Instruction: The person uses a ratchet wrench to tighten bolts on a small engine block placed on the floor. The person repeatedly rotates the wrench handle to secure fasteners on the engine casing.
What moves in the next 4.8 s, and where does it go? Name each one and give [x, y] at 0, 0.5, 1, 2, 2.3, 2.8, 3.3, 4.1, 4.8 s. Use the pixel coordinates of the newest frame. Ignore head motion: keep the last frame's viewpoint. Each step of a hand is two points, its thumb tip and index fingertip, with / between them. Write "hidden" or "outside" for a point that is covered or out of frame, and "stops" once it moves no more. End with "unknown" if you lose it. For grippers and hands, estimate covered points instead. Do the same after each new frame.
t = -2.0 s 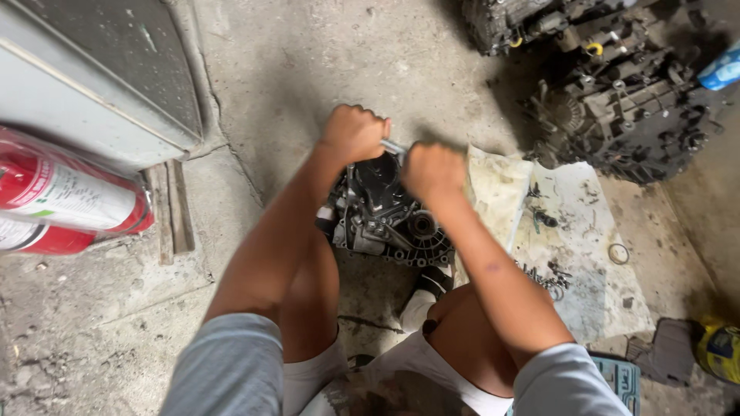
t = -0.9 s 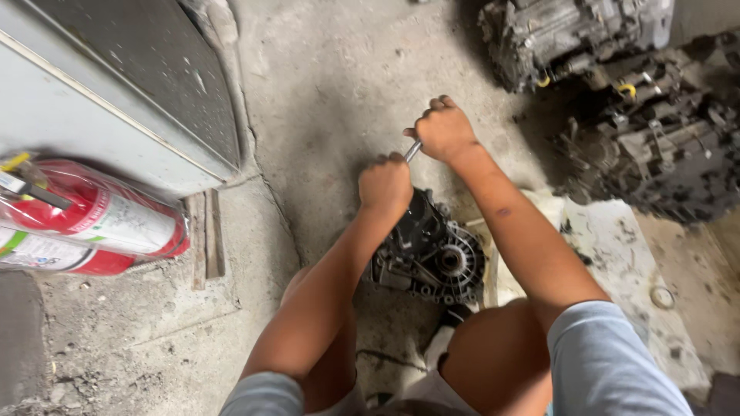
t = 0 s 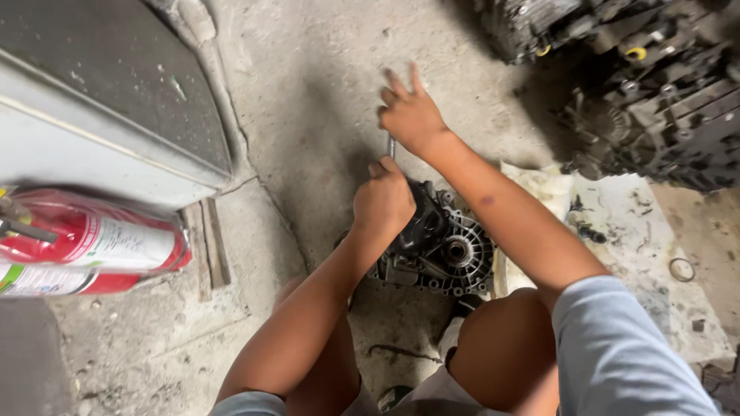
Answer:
chrome ratchet wrench: [392, 141] [421, 154] [441, 179] [415, 139] [431, 184] [434, 151] [421, 134] [423, 145] [429, 201]
left hand: [398, 182]/[385, 170] [395, 155]/[395, 140] [409, 175]/[401, 172] [398, 156]/[395, 153] [402, 150]/[398, 150] [407, 180]/[404, 173] [397, 156]/[393, 156] [406, 170]/[400, 154] [404, 164]/[401, 163]
right hand: [387, 127]/[389, 117] [435, 144]/[441, 149] [459, 182]/[464, 187] [426, 121]/[432, 118] [458, 208]/[462, 219] [433, 136]/[443, 132] [434, 125]/[439, 122] [419, 139]/[428, 132] [432, 220]/[453, 214]

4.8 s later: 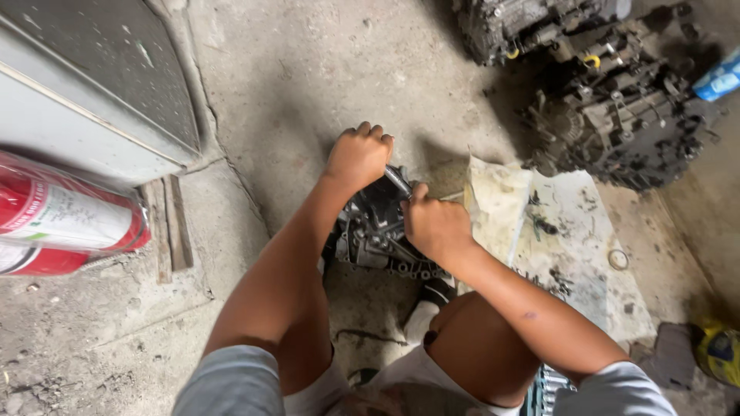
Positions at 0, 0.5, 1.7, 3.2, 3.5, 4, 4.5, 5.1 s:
chrome ratchet wrench: [404, 186] [399, 132] [397, 129] [381, 131] [403, 154] [404, 164] [397, 140] [397, 137]
left hand: [380, 150]/[377, 148] [383, 170]/[379, 148] [382, 152]/[377, 135] [372, 175]/[361, 164] [369, 161]/[368, 159] [371, 157]/[373, 149] [366, 150]/[365, 147] [383, 156]/[372, 158]
right hand: [407, 203]/[426, 199] [397, 118]/[402, 113] [404, 117]/[400, 109] [364, 131]/[373, 127] [396, 155]/[402, 151] [425, 176]/[411, 161] [395, 134]/[404, 136] [415, 135]/[400, 129]

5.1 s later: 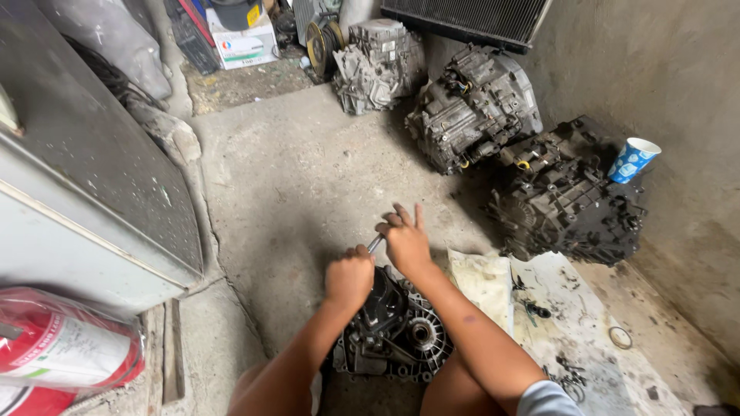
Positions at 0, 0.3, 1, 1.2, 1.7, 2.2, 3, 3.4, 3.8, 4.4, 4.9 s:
chrome ratchet wrench: [379, 238] [367, 237] [379, 244] [359, 233] [377, 283] [357, 230] [383, 246] [374, 239] [382, 267] [383, 250] [385, 249]
left hand: [369, 256]/[359, 259] [354, 250]/[347, 256] [362, 264]/[354, 269] [359, 260]/[350, 259] [356, 251]/[356, 246] [360, 263]/[351, 258] [367, 261]/[360, 255] [350, 253]/[351, 244] [364, 260]/[354, 258] [364, 244]/[356, 249] [364, 272]/[358, 277]
right hand: [394, 235]/[381, 231] [358, 238]/[375, 229] [401, 244]/[385, 237] [369, 224]/[359, 220] [398, 316]/[397, 315] [360, 228]/[351, 217] [400, 246]/[387, 242] [384, 240]/[383, 232] [408, 278]/[397, 277] [393, 255]/[402, 255] [405, 245]/[389, 240]

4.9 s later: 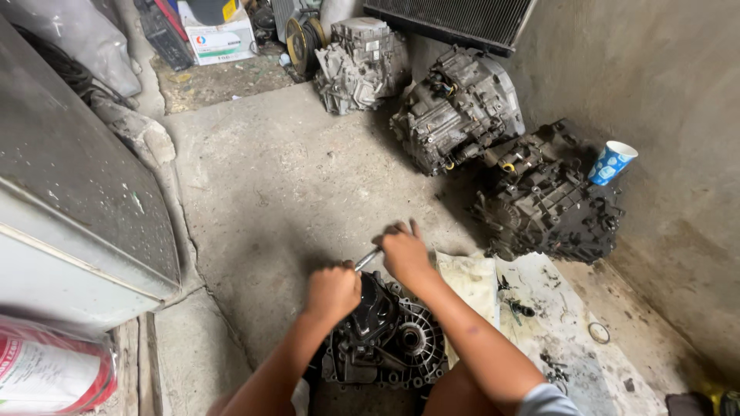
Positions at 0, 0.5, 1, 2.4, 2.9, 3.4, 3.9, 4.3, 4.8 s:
chrome ratchet wrench: [372, 254] [374, 279] [360, 236] [369, 283] [353, 233] [361, 288] [356, 238] [367, 285] [355, 243]
left hand: [352, 278]/[346, 283] [344, 259]/[344, 250] [346, 277]/[341, 265] [344, 256]/[344, 250] [342, 261]/[333, 255] [339, 255]/[338, 254] [349, 274]/[344, 269] [344, 257]/[345, 254] [356, 272]/[342, 272]
right hand: [393, 250]/[376, 244] [405, 308]/[408, 311] [371, 225]/[360, 220] [381, 305]/[396, 313] [364, 222]/[352, 210] [383, 313]/[386, 311] [365, 228]/[356, 211] [388, 313]/[398, 311] [368, 223]/[350, 211]

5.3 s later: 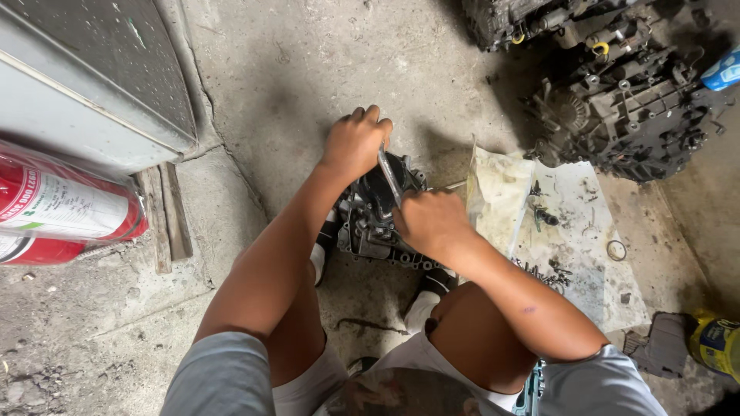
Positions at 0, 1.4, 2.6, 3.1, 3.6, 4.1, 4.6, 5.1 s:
chrome ratchet wrench: [392, 183] [407, 131] [397, 109] [391, 189] [401, 111] [401, 180] [389, 123] [398, 187]
left hand: [374, 139]/[380, 139] [380, 142]/[377, 137] [394, 133]/[386, 144] [370, 115]/[371, 144] [407, 139]/[387, 148] [395, 127]/[386, 141] [393, 143]/[381, 164] [394, 127]/[387, 141]
right hand: [402, 212]/[420, 216] [432, 135]/[427, 131] [417, 98]/[406, 83] [416, 221]/[425, 226] [414, 102]/[406, 86] [423, 216]/[425, 216] [414, 98]/[404, 85] [412, 229]/[427, 229]

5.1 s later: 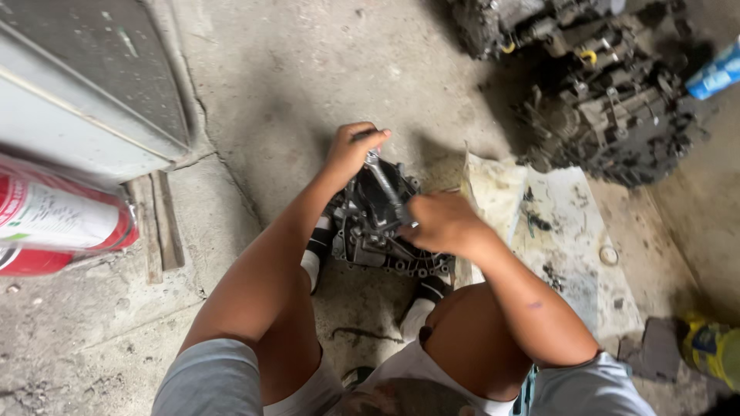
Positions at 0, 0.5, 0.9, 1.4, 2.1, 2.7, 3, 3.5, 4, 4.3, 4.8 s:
chrome ratchet wrench: [392, 194] [379, 123] [363, 205] [377, 124] [401, 154] [361, 189] [371, 184] [386, 141] [384, 165] [373, 128] [375, 189]
left hand: [387, 134]/[380, 149] [366, 124]/[370, 151] [370, 122]/[374, 150] [374, 138]/[380, 161] [368, 133]/[371, 157] [358, 120]/[355, 138] [358, 119]/[354, 138] [355, 123]/[356, 142] [356, 126]/[354, 146] [356, 130]/[358, 149] [355, 132]/[356, 149]
right hand: [406, 236]/[421, 236] [395, 119]/[387, 102] [356, 244]/[388, 243] [381, 133]/[375, 107] [405, 163]/[401, 159] [377, 222]/[385, 213] [387, 212]/[401, 213] [386, 155]/[386, 143] [399, 177]/[394, 170] [391, 137]/[377, 128] [379, 211]/[391, 204]

